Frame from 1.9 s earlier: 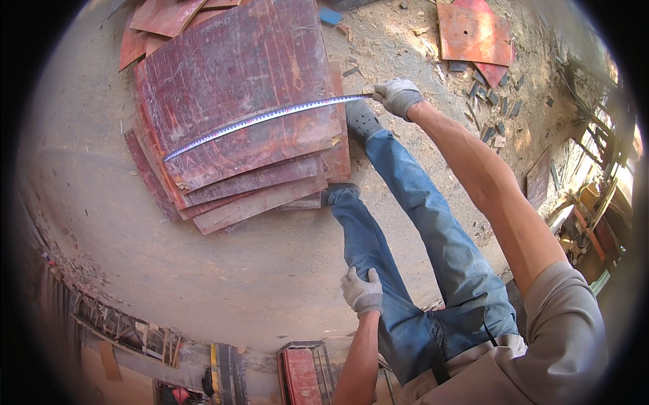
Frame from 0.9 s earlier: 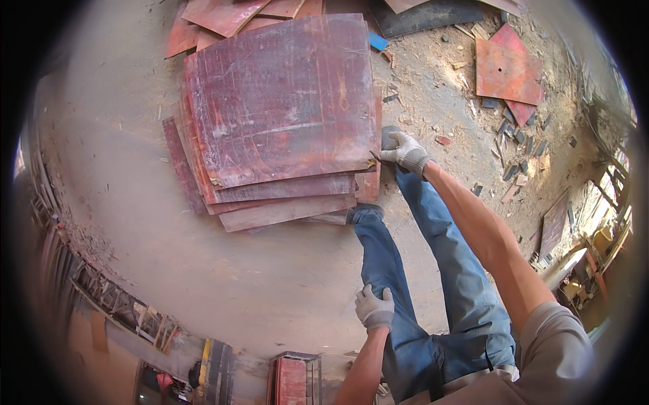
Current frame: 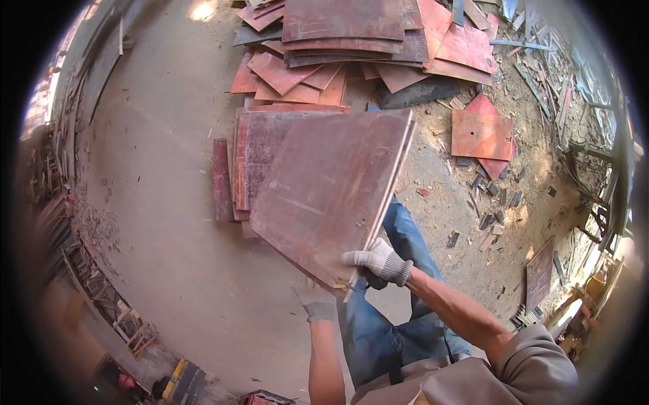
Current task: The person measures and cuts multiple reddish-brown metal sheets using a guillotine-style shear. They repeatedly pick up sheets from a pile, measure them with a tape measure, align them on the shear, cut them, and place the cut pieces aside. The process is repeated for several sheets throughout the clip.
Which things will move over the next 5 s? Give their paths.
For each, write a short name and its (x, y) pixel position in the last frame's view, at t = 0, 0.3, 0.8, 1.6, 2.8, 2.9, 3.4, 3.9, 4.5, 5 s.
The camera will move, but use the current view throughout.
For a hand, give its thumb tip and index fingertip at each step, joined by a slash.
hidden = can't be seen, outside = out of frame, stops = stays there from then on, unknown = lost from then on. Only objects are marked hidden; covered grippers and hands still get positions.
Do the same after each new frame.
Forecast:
tape measure: (376, 279) (439, 389) outside (557, 385) hidden hidden hidden hidden hidden hidden
reddish-brown sheet with chipped corner: (333, 192) (417, 304) (493, 357) (587, 316) hidden hidden hidden (629, 192) (615, 192) (615, 221)
reddish-brown sheet with orange edge stripe: (337, 200) (417, 319) (494, 371) (595, 331) hidden hidden hidden hidden (631, 207) (633, 196)
sliding metal saw table with ruler fence: hidden hidden (626, 158) (626, 158) (626, 158) (626, 163) (618, 171) (595, 191) stops
left hand: (316, 281)/(321, 267) (365, 321)/(368, 314) (493, 370)/(492, 367) (599, 332)/(597, 331) unknown
right hand: (344, 257)/(359, 268) (437, 364)/(430, 365) (496, 403)/(484, 404) (570, 373)/(569, 363) (635, 213)/(634, 213) unknown

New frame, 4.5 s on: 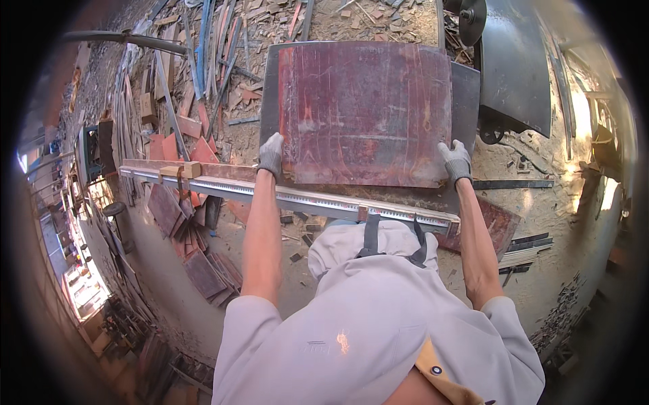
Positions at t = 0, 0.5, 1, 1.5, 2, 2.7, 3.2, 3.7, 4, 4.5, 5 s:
reddish-brown sheet with chipped corner: (365, 111) (429, 130) (521, 147) (509, 141) (448, 145) (408, 118) (421, 121) (421, 120) (419, 114) (418, 62) (415, 26)
reddish-brown sheet with orange edge stripe: (362, 115) (321, 114) (383, 109) (397, 103) (307, 115) (286, 105) (286, 105) (286, 105) (284, 91) (274, 52) (284, 13)
sliding metal saw table with ruler fence: (367, 127) (367, 127) (367, 127) (367, 127) (367, 127) (367, 127) (367, 127) (367, 127) (420, 102) (401, 49) (396, 14)
left hand: (283, 143)/(278, 142) (330, 139)/(321, 131) (342, 120)/(313, 104) (459, 76)/(448, 47) (394, 77)/(390, 59) (341, 65)/(340, 46) (359, 66)/(351, 42) (360, 104)/(349, 80) (354, 166)/(343, 135) (349, 108)/(338, 87) (353, 53)/(343, 39)
right hand: (442, 145)/(455, 143) (507, 159)/(509, 176) (581, 187)/(578, 203) (568, 174)/(567, 183) (508, 183)/(513, 191) (466, 158)/(478, 172) (478, 161)/(483, 164) (469, 166)/(487, 160) (428, 197)/(428, 177) (413, 141)/(414, 115) (420, 92)/(417, 65)

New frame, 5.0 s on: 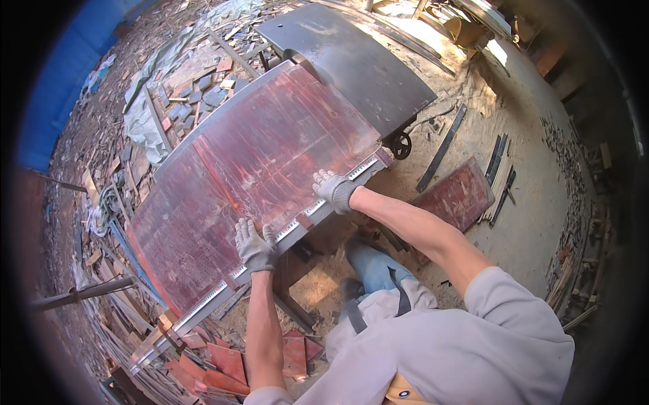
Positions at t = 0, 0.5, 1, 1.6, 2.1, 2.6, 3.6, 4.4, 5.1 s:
reddish-brown sheet with chipped corner: (284, 150) (254, 113) (244, 95) (299, 170) (331, 187) (327, 212) stops
reddish-brown sheet with orange edge stripe: (185, 235) (161, 183) (155, 165) (202, 260) (220, 288) stops
sliding metal saw table with ruler fence: (264, 162) (236, 124) (227, 107) (275, 184) (310, 197) (303, 221) stops
thin reddish offcut strip: hidden hidden hidden hidden (329, 42) (330, 33) (316, 30) (367, 15) (391, 182)
left hand: (266, 227)/(248, 221) (224, 170)/(212, 169) (212, 151)/(203, 152) (300, 259)/(280, 252) (343, 172)/(318, 171) (346, 168)/(321, 164) (347, 170)/(321, 166) (345, 174)/(320, 169) (338, 251)/(326, 253)
right hand: (340, 204)/(317, 183) (293, 149)/(279, 136) (279, 135)/(267, 123) (369, 238)/(348, 213) (400, 123)/(402, 122) (336, 75)/(340, 68) (328, 64)/(329, 57) (387, 67)/(387, 74) (443, 141)/(439, 120)

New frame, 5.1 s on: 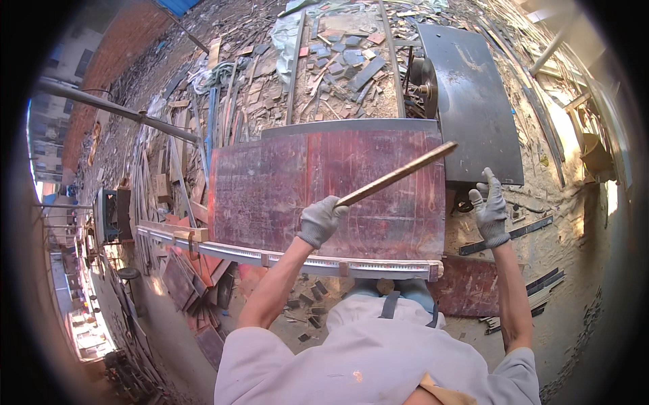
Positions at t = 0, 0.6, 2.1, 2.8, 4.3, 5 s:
reddish-brown sheet with chipped corner: (375, 194) (377, 190) (416, 200) (373, 178) (506, 122) (518, 164)
left hand: (343, 203)/(335, 200) (250, 198)/(237, 192) (348, 157)/(348, 152) (286, 196)/(294, 196) (485, 186)/(464, 184) (493, 162)/(492, 164)
right hand: (473, 192)/(483, 175) (440, 236)/(449, 232) (474, 268)/(470, 257) (462, 234)/(449, 221) (539, 196)/(538, 198) (555, 190)/(552, 187)

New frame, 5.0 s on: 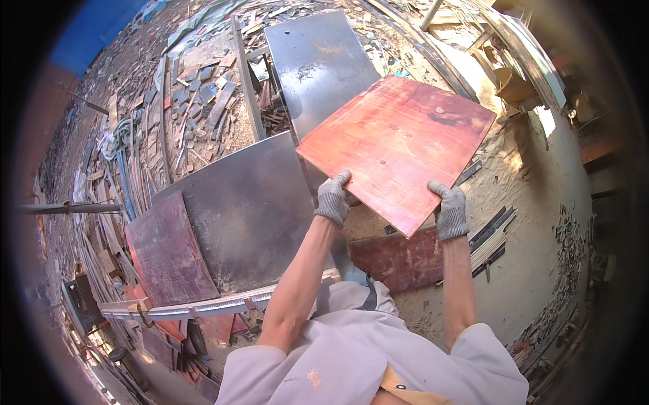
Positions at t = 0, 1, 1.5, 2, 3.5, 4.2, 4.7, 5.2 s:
reddish-brown sheet with chipped corner: (401, 147) (361, 153) (389, 163) (376, 111) (375, 112) (317, 206) (265, 236) (248, 253)
reddish-brown sheet with orange edge stripe: (167, 253) (167, 253) (167, 253) (167, 253) (167, 253) (167, 253) (165, 266) (165, 269)
left hand: (344, 172)/(347, 172) (276, 202)/(307, 185) (343, 176)/(345, 177) (350, 145)/(352, 146) (331, 130)/(330, 135) (252, 228)/(256, 226) (207, 293)/(199, 285) (192, 337)/(192, 334)
right hand: (431, 182)/(429, 178) (370, 147)/(366, 149) (421, 183)/(424, 188) (413, 129)/(418, 133) (394, 135)/(406, 150) (411, 215)/(413, 210) (331, 250)/(334, 243) (187, 292)/(204, 281)

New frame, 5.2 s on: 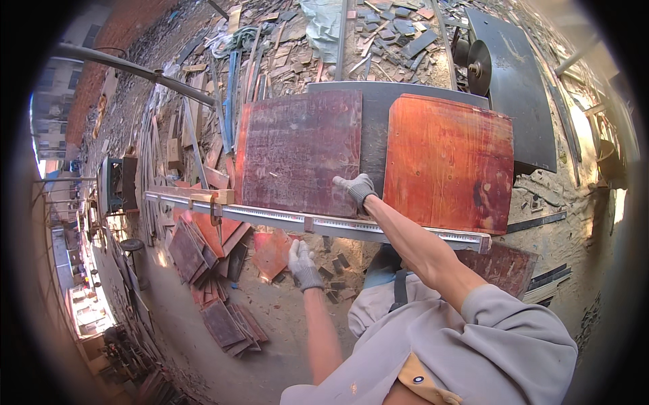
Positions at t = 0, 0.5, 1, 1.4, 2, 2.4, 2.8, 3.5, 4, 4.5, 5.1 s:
reddish-brown sheet with orange edge stripe: (299, 152) (305, 159) (382, 150) (449, 165) (478, 127) (464, 117) (462, 143) (570, 144) (557, 117) (551, 107) (548, 110)
left hand: (301, 243)/(297, 240) (248, 222)/(280, 193) (361, 206)/(366, 201) (322, 167)/(337, 160) (383, 117)/(377, 100) (384, 87)/(368, 92) (478, 91)/(456, 89) (550, 147)/(548, 152) (535, 137)/(532, 132) (529, 136)/(525, 127) (513, 118)/(512, 115)
right hand: (337, 183)/(357, 182) (334, 163)/(330, 174) (444, 200)/(436, 194) (520, 200)/(511, 190) (566, 196)/(561, 169) (567, 193)/(570, 167) (567, 188)/(570, 162) (586, 170)/(583, 183) (582, 140)/(583, 149) (577, 128)/(576, 132) (574, 130)/(573, 136)

